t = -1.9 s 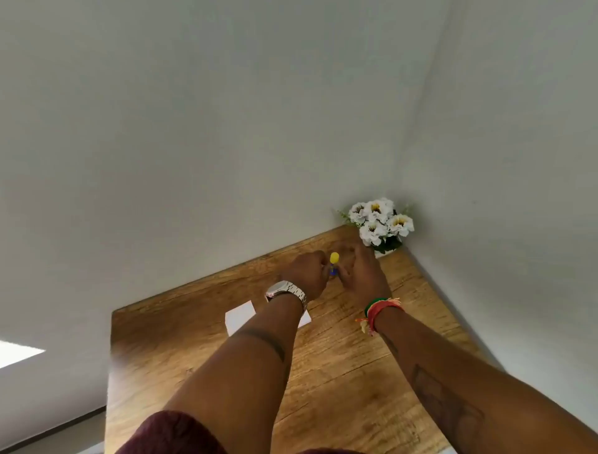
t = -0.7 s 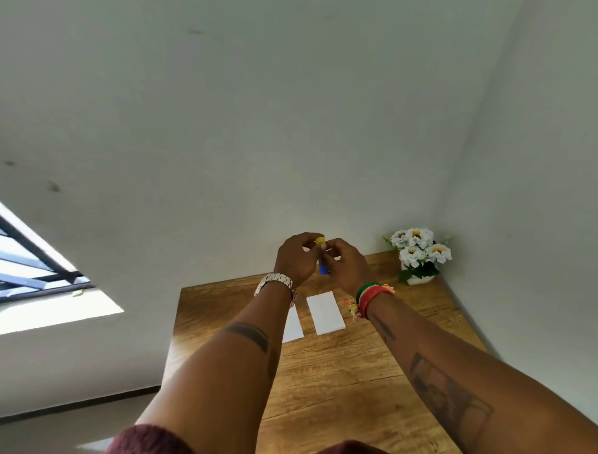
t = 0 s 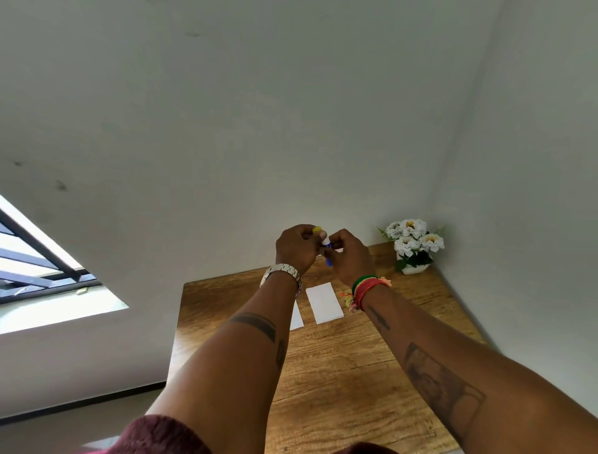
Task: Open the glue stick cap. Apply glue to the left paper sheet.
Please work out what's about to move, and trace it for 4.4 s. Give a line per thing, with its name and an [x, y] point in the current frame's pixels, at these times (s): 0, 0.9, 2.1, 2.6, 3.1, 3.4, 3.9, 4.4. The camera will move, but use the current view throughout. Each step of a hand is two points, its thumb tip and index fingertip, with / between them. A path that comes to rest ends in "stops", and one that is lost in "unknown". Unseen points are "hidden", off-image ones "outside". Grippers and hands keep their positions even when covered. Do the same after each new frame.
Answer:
blue glue stick: [328, 252] [382, 279] [310, 241] [313, 261] [318, 341] [307, 307] [317, 291] [320, 310]
yellow glue stick cap: [317, 230] [368, 288] hidden hidden [368, 301] stops
left hand: [323, 234]/[319, 232] [368, 293]/[367, 286] [319, 239]/[315, 237] [322, 267]/[315, 258] [324, 353]/[323, 337] [309, 315]/[309, 302] [321, 297]/[319, 287] [321, 313]/[321, 300]
right hand: [322, 249]/[328, 244] [379, 283]/[381, 275] [314, 258]/[321, 252] [322, 279]/[315, 273] [316, 368]/[317, 353] [312, 330]/[305, 323] [325, 308]/[315, 310] [319, 328]/[315, 322]

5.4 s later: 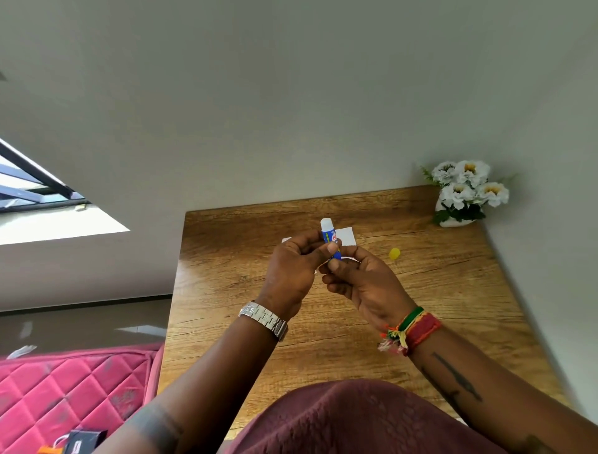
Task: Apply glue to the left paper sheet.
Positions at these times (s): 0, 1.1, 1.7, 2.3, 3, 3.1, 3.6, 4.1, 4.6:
blue glue stick: [330, 237] [328, 240] [312, 233] [316, 257] [334, 252] [334, 250] [322, 251] [321, 266] [335, 259]
small white paper sheet: [286, 240] [299, 255] [300, 255] [300, 254] [302, 262] [301, 264] [305, 264] [304, 264] [304, 272]
left hand: [334, 245]/[335, 232] [293, 259]/[293, 245] [297, 262]/[295, 243] [297, 262]/[294, 243] [292, 272]/[285, 267] [294, 273]/[285, 267] [295, 271]/[300, 258] [297, 269]/[302, 255] [305, 276]/[294, 266]
right hand: [332, 262]/[327, 252] [329, 242]/[327, 237] [313, 235]/[312, 225] [316, 258]/[312, 249] [332, 254]/[330, 247] [334, 254]/[331, 246] [322, 251]/[321, 243] [321, 267]/[318, 259] [336, 262]/[334, 254]

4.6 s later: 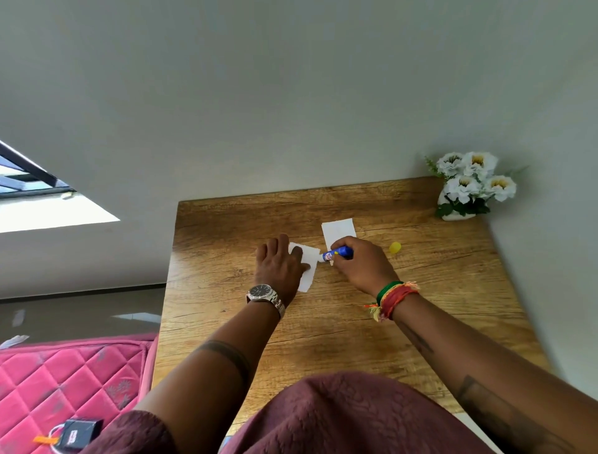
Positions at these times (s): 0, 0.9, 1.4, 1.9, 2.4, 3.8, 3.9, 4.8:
blue glue stick: [335, 254] [322, 247] [323, 274] [328, 267] [307, 264] [325, 259] [331, 259] [342, 244]
left hand: [303, 270]/[291, 260] [302, 269]/[301, 254] [302, 269]/[302, 252] [299, 260]/[303, 252] [288, 258]/[301, 249] [287, 266]/[302, 248] [289, 267]/[304, 249] [329, 242]/[332, 235]
right hand: [336, 257]/[333, 248] [322, 248]/[320, 239] [322, 272]/[320, 263] [328, 269]/[325, 261] [308, 265]/[305, 257] [325, 262]/[322, 256] [336, 260]/[330, 257] [346, 244]/[334, 237]

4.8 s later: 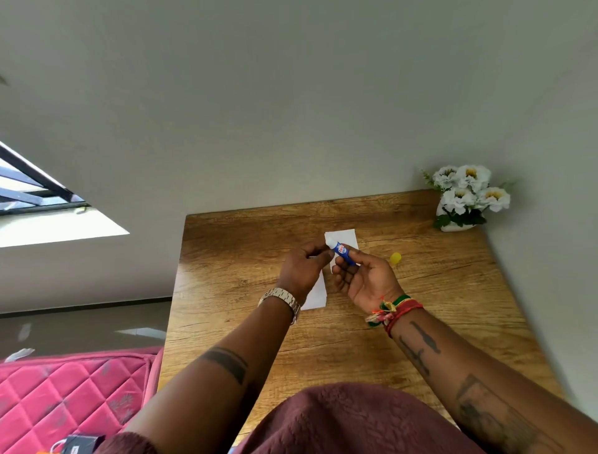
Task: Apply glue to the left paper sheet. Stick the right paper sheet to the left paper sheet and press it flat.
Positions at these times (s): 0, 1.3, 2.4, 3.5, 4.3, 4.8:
blue glue stick: [343, 254] [355, 254] [411, 243] stops
small white paper sheet: [342, 241] [342, 241] [342, 241] [348, 250] [348, 249] [315, 278]
left hand: [330, 252]/[333, 245] [359, 251]/[353, 246] [372, 242]/[369, 232] [335, 248]/[336, 242] [329, 245]/[332, 242] [295, 275]/[295, 275]
right hand: [347, 254]/[335, 248] [380, 254]/[387, 243] [406, 253]/[410, 244] [353, 247]/[356, 260] [356, 243]/[360, 250] [322, 266]/[325, 261]

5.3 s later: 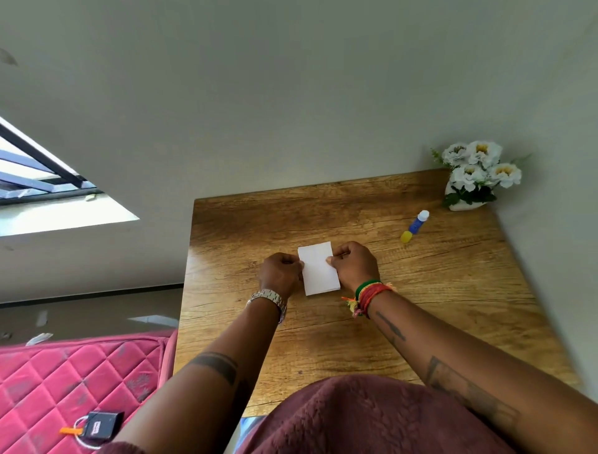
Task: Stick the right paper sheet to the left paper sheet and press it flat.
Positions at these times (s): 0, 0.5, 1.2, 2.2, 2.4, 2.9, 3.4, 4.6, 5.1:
left hand: [300, 263]/[299, 262] [302, 259]/[300, 259] [297, 260]/[296, 257] [313, 282]/[302, 243] stops
right hand: [329, 258]/[335, 254] [329, 255]/[334, 251] [327, 256]/[331, 251] [323, 281]/[326, 241] [325, 285]/[327, 241] [312, 276]/[306, 243] [330, 282]/[331, 237] [323, 282]/[320, 250] [321, 267]/[316, 257]

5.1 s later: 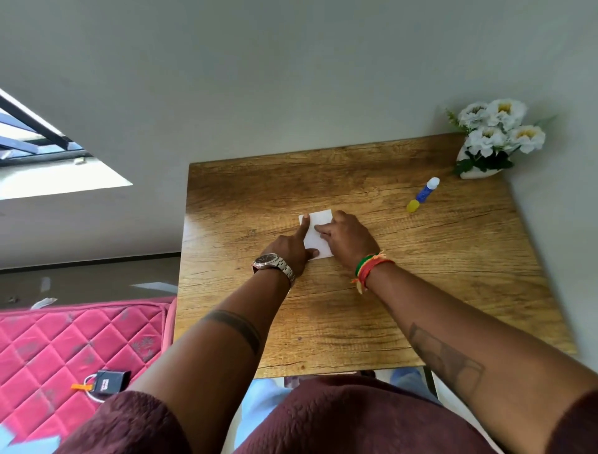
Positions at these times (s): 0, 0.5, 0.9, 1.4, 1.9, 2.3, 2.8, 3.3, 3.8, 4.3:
right hand: [323, 235]/[317, 226] [329, 249]/[322, 221] [337, 248]/[330, 217] [352, 267]/[344, 236] [349, 282]/[345, 248] [333, 254]/[325, 225] [333, 250]/[332, 211] [328, 245]/[322, 205] [331, 251]/[325, 209] [332, 251]/[333, 216]

